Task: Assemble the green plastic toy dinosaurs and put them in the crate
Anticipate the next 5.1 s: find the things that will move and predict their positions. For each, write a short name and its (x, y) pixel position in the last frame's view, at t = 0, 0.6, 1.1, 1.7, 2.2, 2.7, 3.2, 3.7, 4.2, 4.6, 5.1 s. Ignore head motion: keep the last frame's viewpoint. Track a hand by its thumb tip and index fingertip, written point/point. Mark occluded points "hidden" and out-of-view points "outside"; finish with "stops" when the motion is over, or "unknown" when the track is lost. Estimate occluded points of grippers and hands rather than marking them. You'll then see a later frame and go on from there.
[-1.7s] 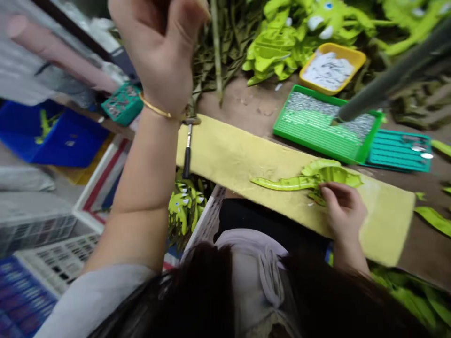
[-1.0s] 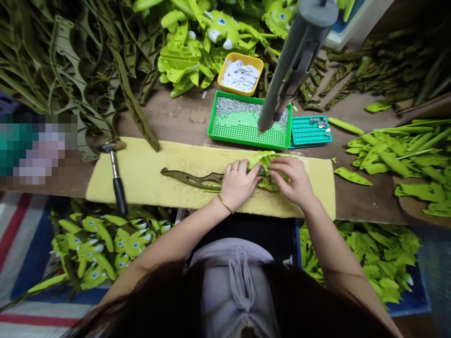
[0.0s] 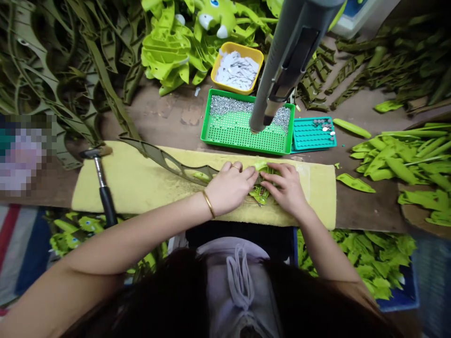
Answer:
green dinosaur shell half, hollow inner side: (259, 180) (256, 181) (254, 180) (258, 180) (262, 180) (263, 178) (264, 178) (265, 175) (265, 172) (265, 171) (267, 177)
long olive plastic frame piece: (180, 168) (210, 167) (206, 170) (213, 174) (213, 175) (204, 177) stops
left hand: (250, 185)/(256, 173) (221, 179)/(217, 168) (198, 165)/(192, 165) (262, 209)/(263, 204) (253, 199)/(260, 197) (256, 196)/(255, 189) (256, 197)/(254, 189) (256, 192)/(257, 189) (256, 192)/(257, 189) (254, 192)/(258, 190) (260, 198)/(259, 193)
right hand: (262, 184)/(260, 176) (263, 182)/(261, 174) (263, 183)/(261, 174) (264, 186)/(260, 175) (260, 199)/(255, 189) (264, 196)/(264, 195) (262, 191)/(264, 194) (260, 194)/(261, 193) (262, 191)/(262, 192) (262, 191)/(262, 189) (275, 191)/(274, 186)

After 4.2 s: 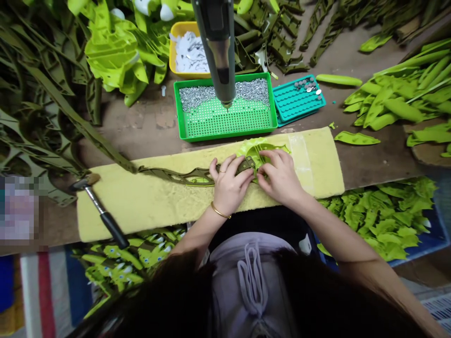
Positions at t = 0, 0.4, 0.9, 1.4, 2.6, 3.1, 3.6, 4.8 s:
green dinosaur shell half, hollow inner side: (256, 152) (256, 152) (260, 157) (261, 158) (258, 154) (247, 156) (245, 152) (243, 160)
long olive plastic frame piece: (192, 176) (192, 174) (192, 176) (192, 176) (188, 174) (171, 169) (166, 162) (184, 174)
left hand: (253, 175)/(253, 172) (251, 176)/(254, 173) (258, 181)/(257, 176) (260, 174)/(254, 178) (257, 171)/(253, 176) (243, 168)/(240, 176) (239, 168)/(242, 162) unknown
right hand: (259, 173)/(259, 174) (258, 173)/(258, 171) (272, 169)/(270, 165) (273, 180)/(269, 177) (262, 177)/(263, 177) (272, 19)/(275, 17) outside (272, 207)/(254, 176)

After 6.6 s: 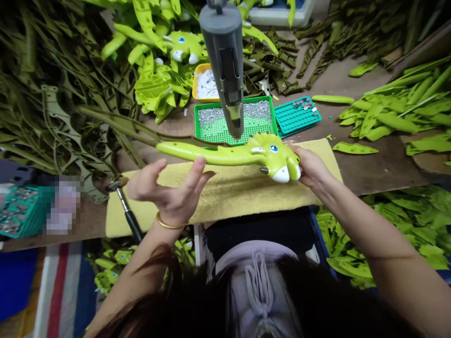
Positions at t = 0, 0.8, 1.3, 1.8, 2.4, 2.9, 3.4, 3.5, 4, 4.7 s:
long olive plastic frame piece: (208, 144) (215, 169) (167, 182) (170, 181) (199, 183) (199, 183) (200, 177) (199, 176) (182, 176) (168, 182)
green dinosaur head shell with blue eye: (264, 156) (260, 157) (256, 157) (247, 180) (271, 172) (275, 171) (275, 170) (275, 171) (265, 160) (251, 169)
long olive plastic frame piece: hidden hidden hidden hidden (387, 89) (409, 139) (401, 129) (399, 133) (348, 96) (335, 83)
left hand: (209, 180)/(197, 161) (204, 179)/(211, 163) (208, 180)/(208, 166) (210, 197)/(211, 182) (277, 187)/(269, 168) (277, 186)/(278, 158) (279, 185)/(277, 157) (278, 186)/(278, 158) (271, 170)/(266, 158) (278, 163)/(270, 150)
right hand: (283, 147)/(288, 158) (311, 75)/(314, 67) unknown

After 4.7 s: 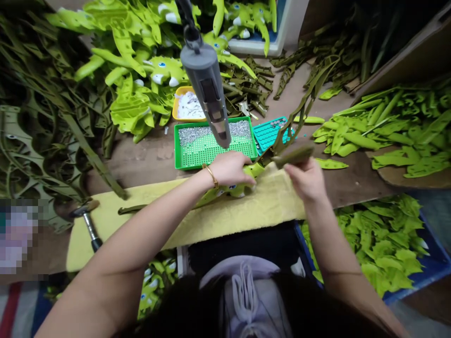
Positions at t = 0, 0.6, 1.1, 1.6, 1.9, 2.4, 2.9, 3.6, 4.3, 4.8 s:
long olive plastic frame piece: (140, 208) (136, 217) (163, 217) (156, 210) (161, 201) (196, 202) (179, 210) (175, 207) (169, 195) (191, 184)
green dinosaur head shell with blue eye: (231, 189) (233, 191) (251, 192) (240, 204) (236, 193) (242, 182) (233, 190) (225, 194) (220, 189) (221, 191)
long olive plastic frame piece: (302, 111) (295, 115) (332, 137) (317, 123) (297, 132) (328, 127) (306, 147) (303, 150) (294, 154) (280, 170)
short olive plastic cover: (293, 155) (267, 168) (275, 183) (271, 172) (270, 163) (289, 165) (283, 172) (278, 176) (274, 170) (260, 183)
small green tail shell, hollow side: (331, 163) (331, 163) (331, 163) (331, 163) (331, 163) (315, 168) (299, 160) (297, 163) (288, 160) (278, 172)
left hand: (256, 183)/(250, 169) (257, 183)/(250, 170) (271, 207)/(256, 179) (271, 184)/(264, 173) (273, 172)/(268, 164) (294, 170)/(289, 163) (284, 178)/(288, 153) (277, 182)/(286, 157) (269, 184)/(269, 158) (269, 184)/(265, 182)
right hand: (288, 161)/(294, 152) (253, 177)/(266, 168) (253, 193)/(257, 183) (278, 185)/(277, 180) (338, 160)/(347, 161) (324, 159)/(334, 148) (317, 149)/(298, 143) (310, 153)/(298, 144) (270, 176)/(271, 169) outside

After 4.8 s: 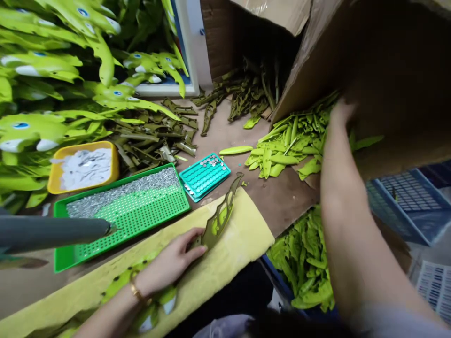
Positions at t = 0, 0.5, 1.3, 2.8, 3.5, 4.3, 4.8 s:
long olive plastic frame piece: (60, 322) outside outside hidden outside outside outside
green dinosaur head shell with blue eye: (134, 291) (122, 271) (117, 303) hidden (76, 333) outside (74, 328)
long olive plastic frame piece: (221, 216) (211, 221) (216, 222) (206, 217) (210, 221) (209, 223) (199, 231)
short olive plastic cover: (199, 244) (187, 245) (195, 246) hidden (173, 267) hidden hidden
small green tail shell, hollow side: (221, 219) (210, 224) (217, 220) hidden hidden hidden hidden
small green tail shell, smooth side: hidden hidden hidden (187, 260) (200, 247) (200, 248) (196, 248)
left hand: (207, 244)/(208, 235) (194, 248)/(198, 237) (202, 252)/(203, 237) unknown

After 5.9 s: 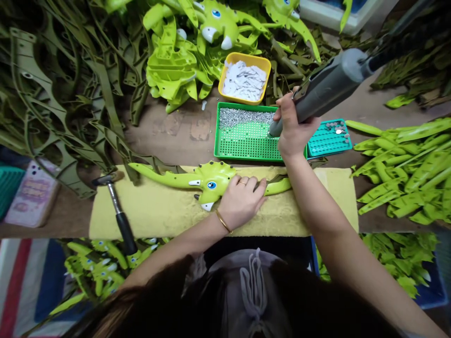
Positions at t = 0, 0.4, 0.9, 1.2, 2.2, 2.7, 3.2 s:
grey electric screwdriver: (321, 94) (308, 98) (416, 138) (376, 180) (337, 99) (374, 185) (348, 183)
left hand: (265, 196)/(265, 181) (260, 194)/(260, 178) (262, 194)/(260, 178) (262, 192)/(261, 177) (255, 190)/(256, 181) stops
right hand: (286, 100)/(288, 94) (280, 102)/(283, 100) (364, 146)/(365, 139) (339, 187)/(345, 175) (302, 103)/(297, 99) (322, 192)/(333, 171) (304, 172)/(310, 154)

